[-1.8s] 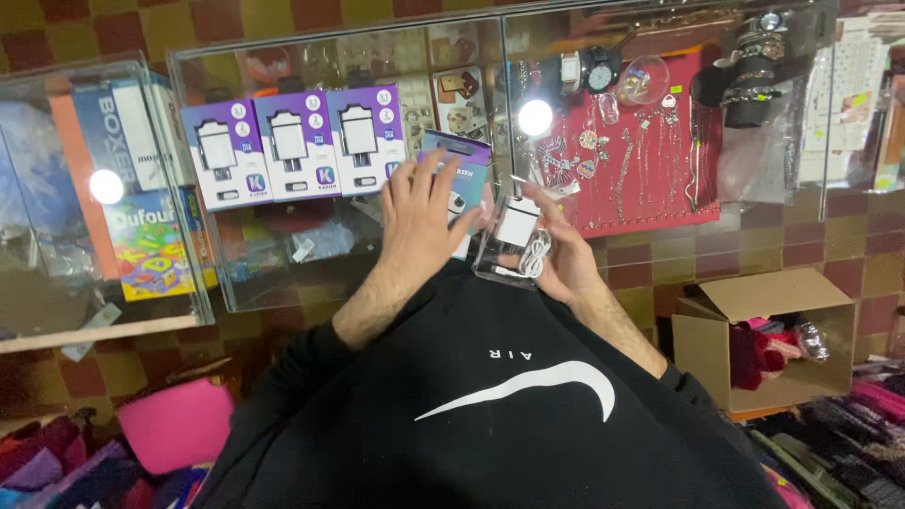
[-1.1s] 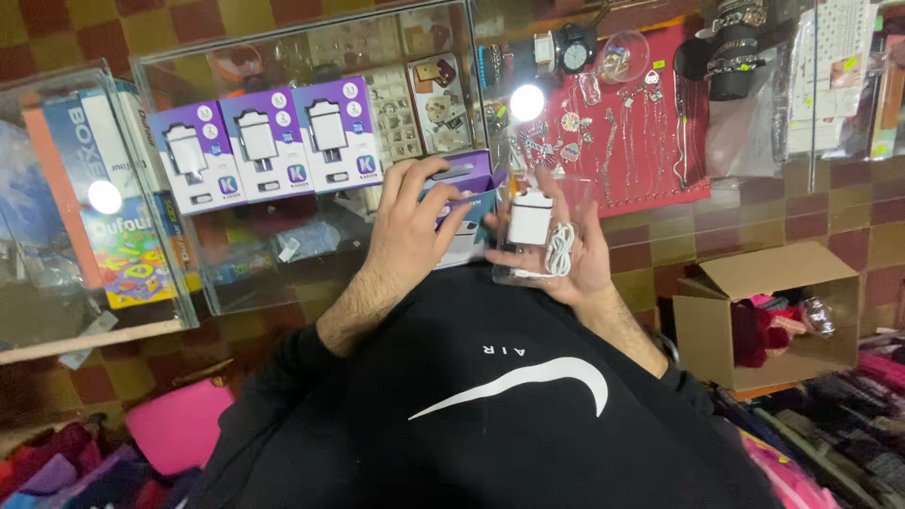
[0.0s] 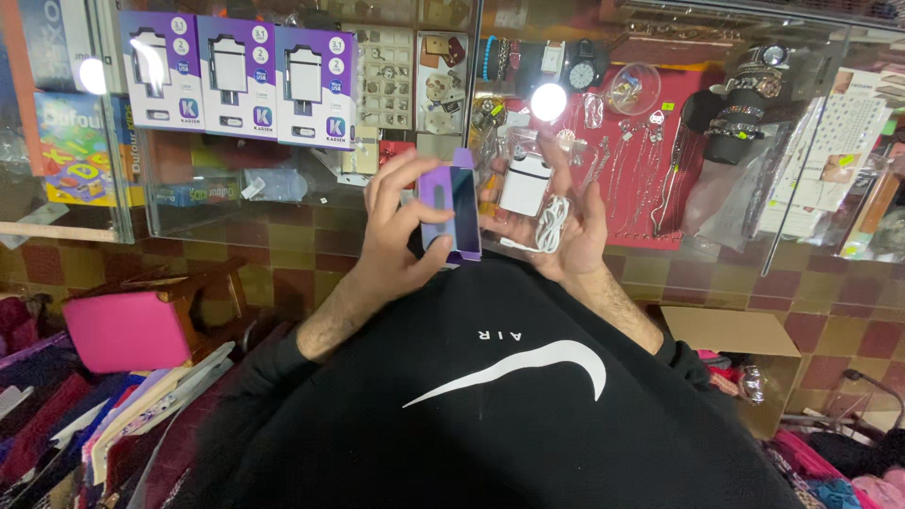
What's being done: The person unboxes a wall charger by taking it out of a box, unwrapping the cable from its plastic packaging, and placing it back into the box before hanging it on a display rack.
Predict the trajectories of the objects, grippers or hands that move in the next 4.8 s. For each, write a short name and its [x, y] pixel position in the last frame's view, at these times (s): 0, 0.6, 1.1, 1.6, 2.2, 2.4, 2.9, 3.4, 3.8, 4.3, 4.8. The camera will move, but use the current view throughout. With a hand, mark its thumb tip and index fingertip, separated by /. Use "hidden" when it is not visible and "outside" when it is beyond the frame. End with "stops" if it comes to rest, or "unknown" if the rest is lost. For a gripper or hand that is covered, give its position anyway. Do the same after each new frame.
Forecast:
purple and white charger box: [450, 212] [462, 204] [451, 201] [459, 206] [469, 200] [480, 205] [478, 212] [475, 216] [476, 216] [475, 211] [462, 242]
clear tray packed with charger and cable: [529, 201] [532, 168] [497, 180] [475, 206] hidden hidden hidden hidden hidden hidden hidden
left hand: [453, 231]/[448, 217] [486, 255]/[461, 202] [483, 248]/[456, 199] [480, 253]/[456, 204] [432, 174]/[426, 132] [440, 164]/[440, 154] [462, 173]/[448, 174] [460, 179]/[462, 174] [452, 192]/[462, 176] [460, 215]/[454, 182] [456, 239]/[445, 173]
right hand: [603, 181]/[546, 129] [594, 144]/[559, 98] [467, 235]/[517, 141] [491, 215]/[471, 184] [500, 194]/[514, 173] [503, 194]/[518, 180] [520, 175]/[539, 167] [516, 186]/[515, 181] [511, 197]/[511, 183] [494, 204]/[515, 155] [468, 234]/[513, 188]

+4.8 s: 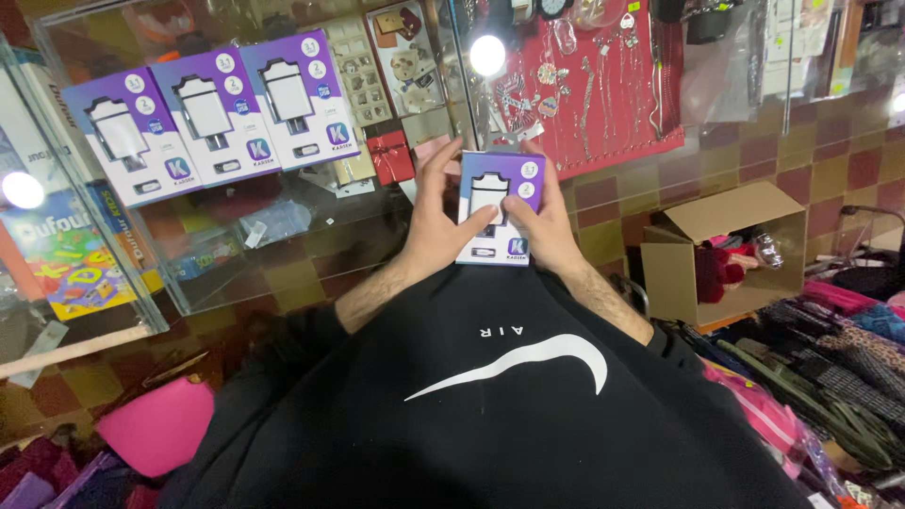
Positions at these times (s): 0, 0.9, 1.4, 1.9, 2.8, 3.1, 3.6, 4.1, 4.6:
purple and white charger box: [499, 209] [465, 293] [381, 394] [299, 491] outside outside outside outside outside
left hand: [495, 208]/[464, 146] [445, 278]/[423, 262] [353, 399]/[343, 385] outside/[267, 502] outside outside outside outside outside
right hand: [503, 198]/[530, 138] [464, 246]/[452, 228] [372, 366]/[337, 347] [283, 456]/[249, 456] outside outside outside outside outside

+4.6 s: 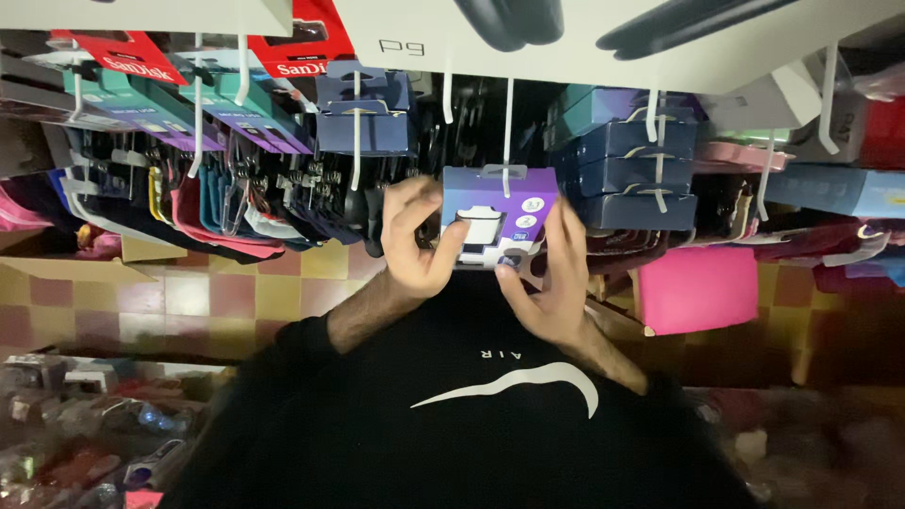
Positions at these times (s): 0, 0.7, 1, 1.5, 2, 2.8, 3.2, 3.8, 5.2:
purple and white charger box: [498, 216] [507, 130] hidden hidden hidden [498, 125] hidden hidden hidden
left hand: [462, 223]/[438, 196] [485, 211]/[451, 148] [498, 184]/[458, 113] [501, 194]/[462, 122] [495, 250]/[491, 190] [456, 389]/[499, 387] [426, 477]/[407, 479] outside outside
right hand: [505, 265]/[557, 207] [483, 243]/[545, 160] [488, 212]/[541, 120] [478, 229]/[523, 137] [472, 307]/[472, 238] [485, 360]/[439, 339] [417, 486]/[430, 440] outside outside

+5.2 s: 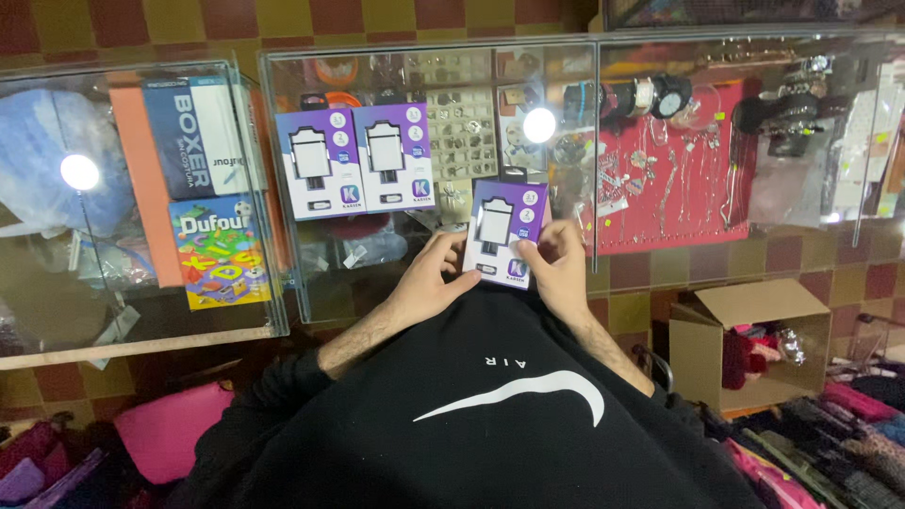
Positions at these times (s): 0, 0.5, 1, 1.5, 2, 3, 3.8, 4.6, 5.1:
purple and white charger box: [503, 233] [519, 249] [552, 273] [554, 270] [492, 274] [430, 286] [362, 264] [373, 264] [373, 264]
clear plastic tray: hidden hidden hidden hidden [503, 274] [441, 284] [521, 247] [534, 255] [515, 264]
white wall charger: [493, 225] hidden hidden hidden hidden hidden [530, 229] [532, 245] [530, 251]
coiled white USB cable: hidden hidden hidden hidden hidden hidden [535, 265] [551, 272] [518, 292]
left hand: [479, 275]/[468, 231] [517, 294]/[506, 235] [536, 286]/[525, 238] [552, 275]/[558, 253] [510, 328]/[495, 226] [441, 307]/[442, 235] [453, 298]/[459, 234] [511, 235]/[513, 229] [504, 233]/[499, 228]
right hand: [517, 240]/[535, 244] [521, 303]/[538, 215] [559, 307]/[552, 231] [563, 303]/[560, 229] [508, 310]/[497, 228] [440, 305]/[450, 276] [559, 217]/[565, 201] [543, 239]/[555, 196] [516, 265]/[528, 223]

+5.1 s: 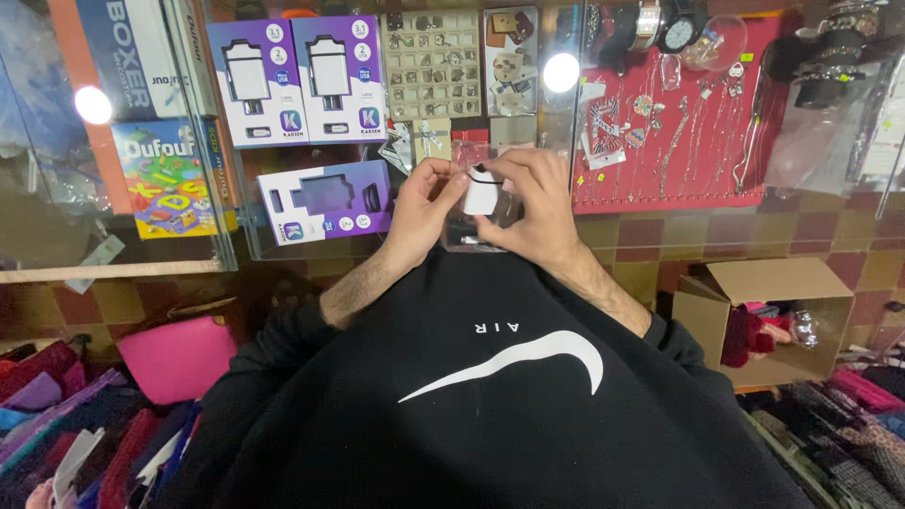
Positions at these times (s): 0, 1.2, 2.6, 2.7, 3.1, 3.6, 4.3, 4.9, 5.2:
clear plastic tray: [472, 209] [468, 200] [470, 172] [469, 173] [466, 166] [433, 158] stops
white wall charger: [481, 194] [526, 172] [529, 163] stops
coiled white USB cable: [477, 242] [487, 215] [485, 193] [483, 193] [481, 189] [508, 191] [446, 224] [515, 217] [557, 205]
left hand: [464, 175]/[462, 170] [459, 169]/[445, 137] [481, 231]/[466, 163] [482, 234]/[469, 164] [472, 221]/[461, 151] [482, 232]/[472, 191] [451, 215]/[445, 209] [504, 203]/[504, 209] [516, 192]/[527, 195]
right hand: [472, 211]/[485, 162] [523, 198]/[530, 155] [491, 189]/[493, 178] [491, 185]/[493, 177] [489, 186]/[494, 184] [524, 190]/[537, 188] [442, 228]/[443, 225] [496, 222]/[505, 220] [539, 217]/[552, 188]

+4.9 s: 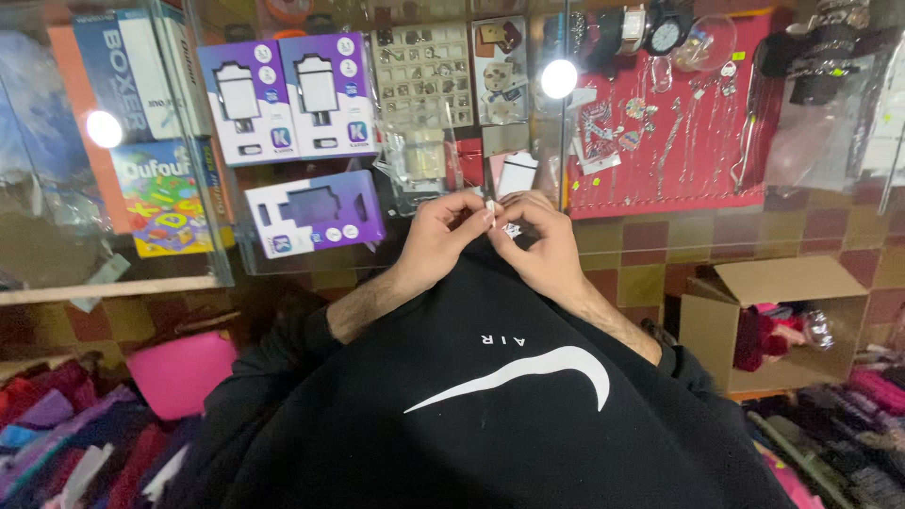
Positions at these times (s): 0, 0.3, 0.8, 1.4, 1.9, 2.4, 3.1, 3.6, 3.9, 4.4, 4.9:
white wall charger: [516, 175] [516, 175] [525, 175] [517, 223] [508, 232] [504, 232] [499, 232] [528, 249] [491, 220] [503, 231] [502, 233]
coiled white USB cable: [506, 223] [549, 209] [583, 185] [588, 187] [588, 187] [588, 187] [568, 196] [560, 230] [547, 230] [553, 224] [550, 221]
left hand: [495, 210]/[495, 215] [508, 198]/[519, 200] [532, 194]/[520, 149] [526, 215]/[522, 193] [493, 234]/[498, 210] [494, 239]/[493, 215] [527, 233]/[520, 224] [561, 234]/[552, 240] [530, 227]/[519, 221] [530, 232]/[517, 221] [533, 239]/[525, 221]
right hand: [488, 228]/[496, 226] [531, 222]/[543, 193] [574, 192]/[586, 162] [508, 234]/[521, 204] [501, 237]/[504, 214] [502, 238]/[500, 211] [562, 199]/[570, 178] [533, 239]/[546, 214] [531, 242]/[547, 214] [537, 236]/[541, 213] [539, 236]/[548, 204]

